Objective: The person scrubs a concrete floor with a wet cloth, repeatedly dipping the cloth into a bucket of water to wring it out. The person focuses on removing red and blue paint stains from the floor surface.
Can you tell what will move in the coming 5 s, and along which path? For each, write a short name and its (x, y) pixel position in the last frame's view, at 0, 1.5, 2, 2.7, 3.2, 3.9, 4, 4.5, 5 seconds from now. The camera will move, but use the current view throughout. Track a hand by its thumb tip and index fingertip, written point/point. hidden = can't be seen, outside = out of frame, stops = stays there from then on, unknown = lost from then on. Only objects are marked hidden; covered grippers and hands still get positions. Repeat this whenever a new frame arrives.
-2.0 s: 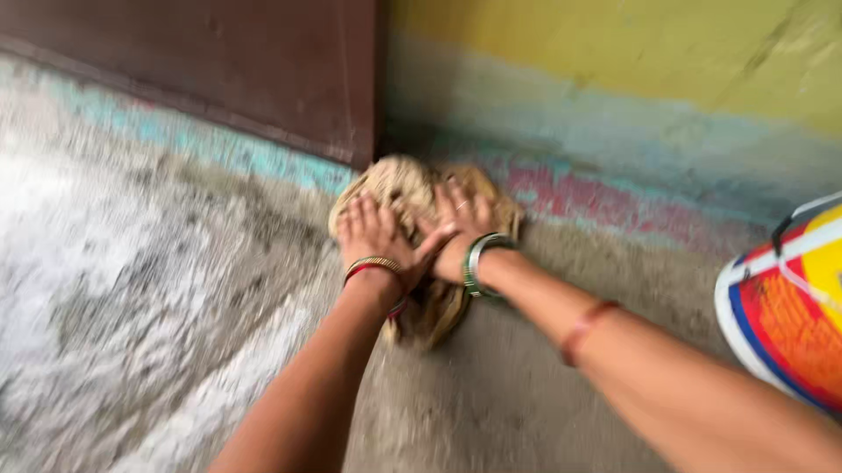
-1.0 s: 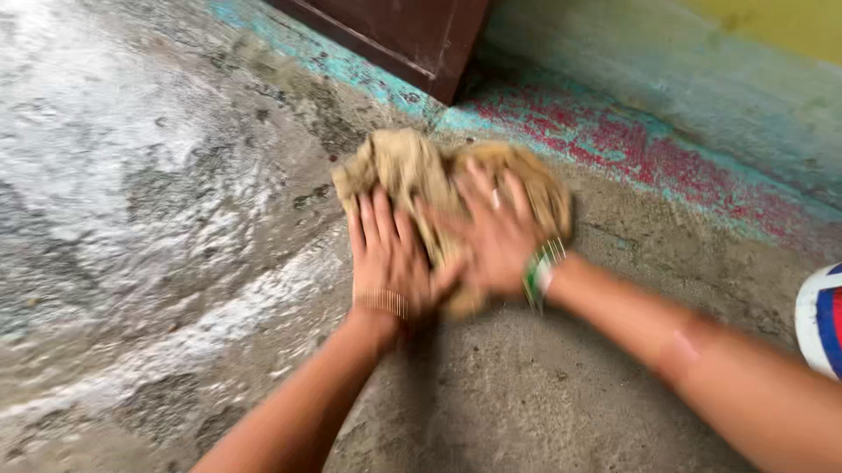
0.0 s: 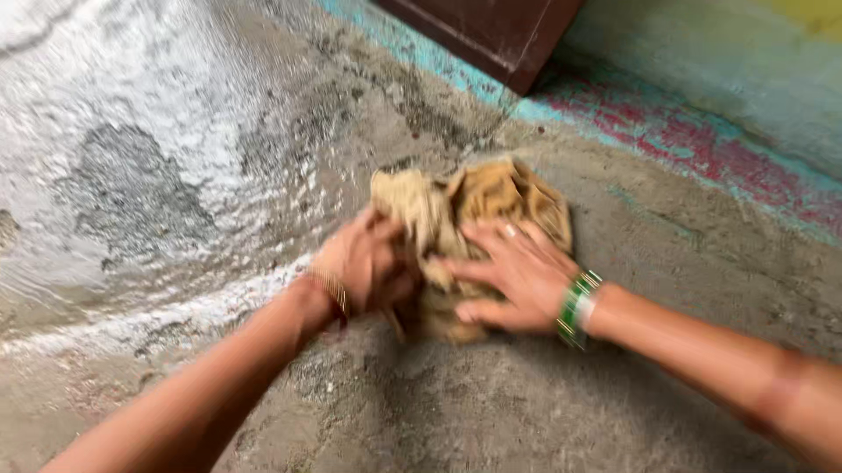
tan cleaning cloth: (467, 239) (363, 256) (338, 249) (577, 245) (577, 208) (508, 229) (556, 209) (659, 283) (612, 217)
left hand: (386, 300)/(399, 277) (329, 306)/(273, 256) (296, 296)/(246, 252) (557, 271)/(523, 216) (602, 212)/(563, 155) (539, 236)/(495, 175) (599, 210)/(547, 156) (679, 324)/(675, 251) (635, 227)/(614, 160)
right hand: (467, 313)/(445, 262) (321, 345)/(318, 285) (321, 352)/(309, 294) (555, 316)/(560, 278) (604, 245)/(592, 214) (543, 272)/(526, 222) (602, 246)/(591, 222) (638, 355)/(679, 272) (598, 266)/(613, 192)

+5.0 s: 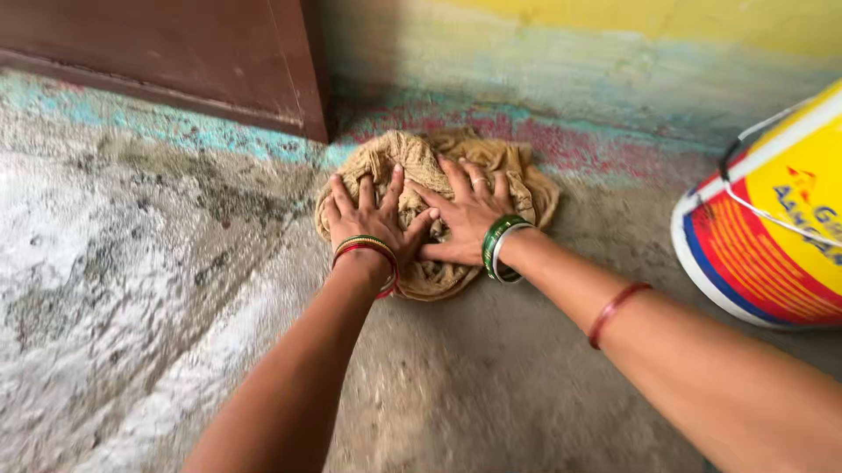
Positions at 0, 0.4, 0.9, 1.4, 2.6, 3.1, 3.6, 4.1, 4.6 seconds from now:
tan cleaning cloth: (434, 208) (481, 247) (414, 290) (326, 275) outside outside stops
white plastic bucket with colorful label: (774, 223) (774, 223) (774, 223) (774, 223) (774, 223) (820, 236) outside (806, 257) (788, 246)
left hand: (436, 215)/(396, 161) (501, 269)/(467, 198) (414, 341)/(390, 276) (313, 285)/(282, 243) outside (827, 266)/(776, 247) (789, 271)/(799, 271) (719, 279)/(737, 276) (709, 229)/(725, 228)
right hand: (427, 262)/(412, 189) (496, 296)/(479, 217) (405, 381)/(392, 285) (324, 345)/(283, 237) outside (839, 326)/(825, 306) outside outside outside

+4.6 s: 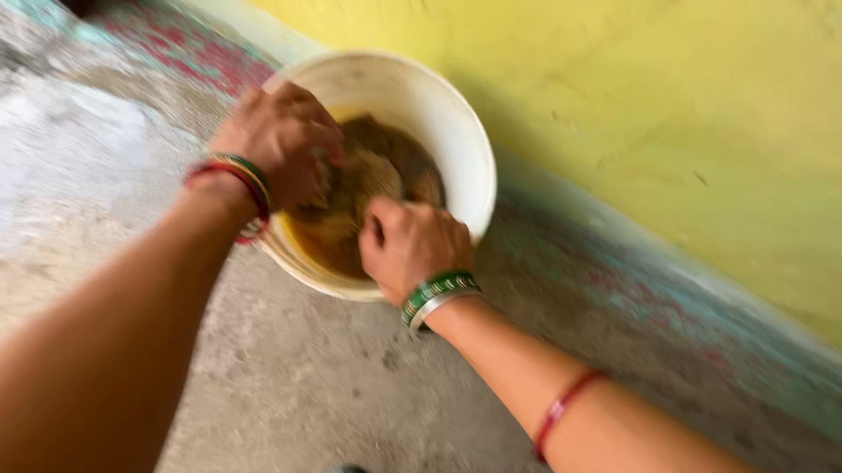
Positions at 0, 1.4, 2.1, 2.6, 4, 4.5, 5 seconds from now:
tan cleaning cloth: (368, 184) (368, 184) (368, 184) (744, 338) (757, 362) outside outside
white plastic bucket with colorful label: (371, 176) (766, 347) outside stops
left hand: (333, 153)/(350, 157) (585, 258)/(618, 256) (827, 370)/outside (752, 376)/(734, 332) (786, 278)/(764, 273) outside outside
right hand: (380, 220)/(385, 224) (775, 418)/(782, 433) outside/(829, 350) (756, 407)/(762, 358) outside outside outside

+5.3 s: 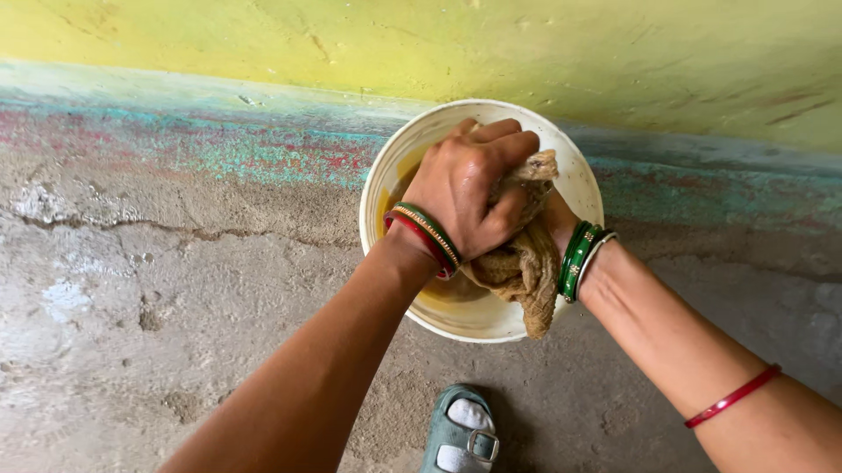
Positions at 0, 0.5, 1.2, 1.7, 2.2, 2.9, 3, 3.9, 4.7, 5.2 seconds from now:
tan cleaning cloth: (520, 236) (492, 244) outside outside outside outside outside outside outside outside
left hand: (517, 190)/(525, 161) (465, 202)/(465, 142) outside outside outside outside outside outside outside outside
right hand: (508, 165)/(476, 177) (534, 159)/(500, 176) outside outside outside outside outside outside outside outside

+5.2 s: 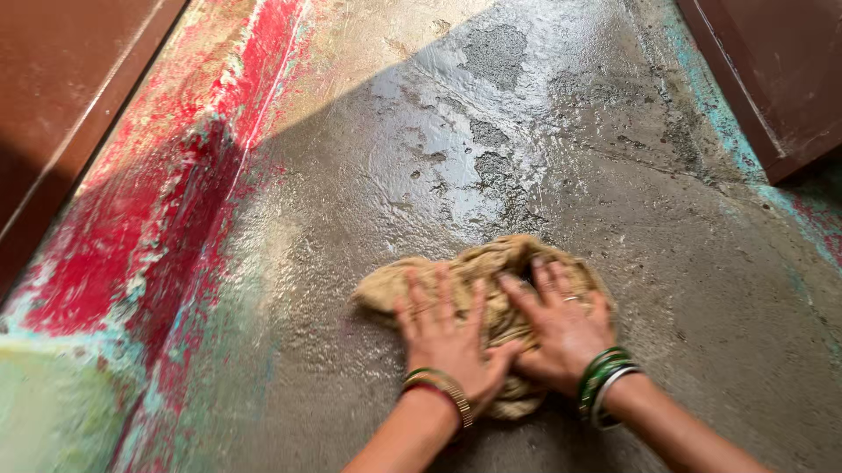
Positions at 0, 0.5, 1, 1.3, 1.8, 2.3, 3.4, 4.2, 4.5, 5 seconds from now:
tan cleaning cloth: (489, 313) (336, 219) (238, 236) (144, 323) (248, 381) (137, 402) (224, 456) (201, 401) (351, 288) (283, 434)
left hand: (510, 348)/(476, 284) (315, 239)/(309, 198) (239, 266)/(202, 212) (121, 349)/(109, 311) (262, 467)/(214, 356) outside/(97, 414) outside/(205, 432) (232, 448)/(188, 404) (354, 321)/(322, 269) outside/(275, 421)
right hand: (504, 351)/(504, 278) (326, 247)/(341, 179) (219, 279)/(233, 199) (114, 408)/(111, 304) (253, 456)/(252, 338) outside/(119, 371) outside/(235, 409) (260, 442)/(223, 375) (368, 316)/(359, 253) (328, 466)/(298, 391)

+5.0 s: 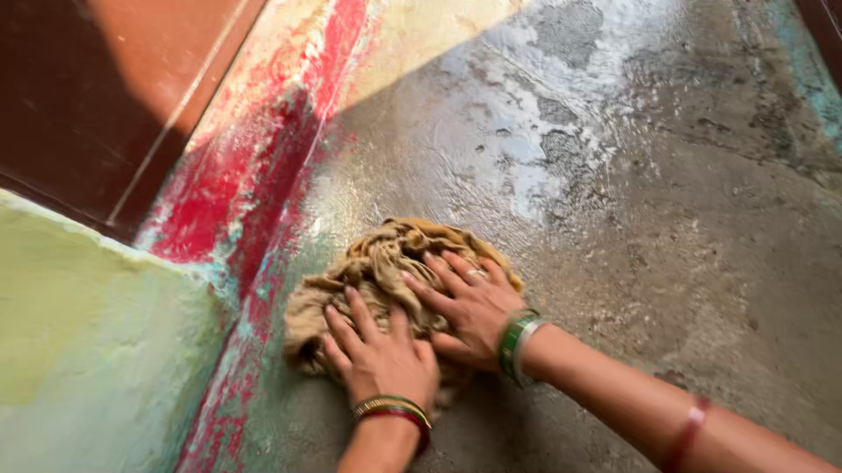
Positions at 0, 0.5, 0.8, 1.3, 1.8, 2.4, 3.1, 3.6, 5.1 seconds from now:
tan cleaning cloth: (397, 302) (544, 229) (540, 285) (595, 222) (668, 286) (509, 273) (355, 229) (361, 179) (647, 263)
left hand: (416, 339)/(391, 292) (547, 251)/(538, 210) (544, 329)/(525, 279) (609, 249)/(594, 214) (682, 337)/(674, 281) (527, 317)/(508, 266) (376, 256)/(350, 219) (372, 200)/(346, 165) (670, 295)/(627, 240)
right hand: (432, 335)/(411, 272) (553, 252)/(559, 202) (554, 325)/(550, 264) (606, 245)/(613, 197) (690, 327)/(708, 256) (536, 309)/(530, 244) (372, 245)/(369, 193) (358, 196)/(363, 149) (662, 289)/(669, 240)

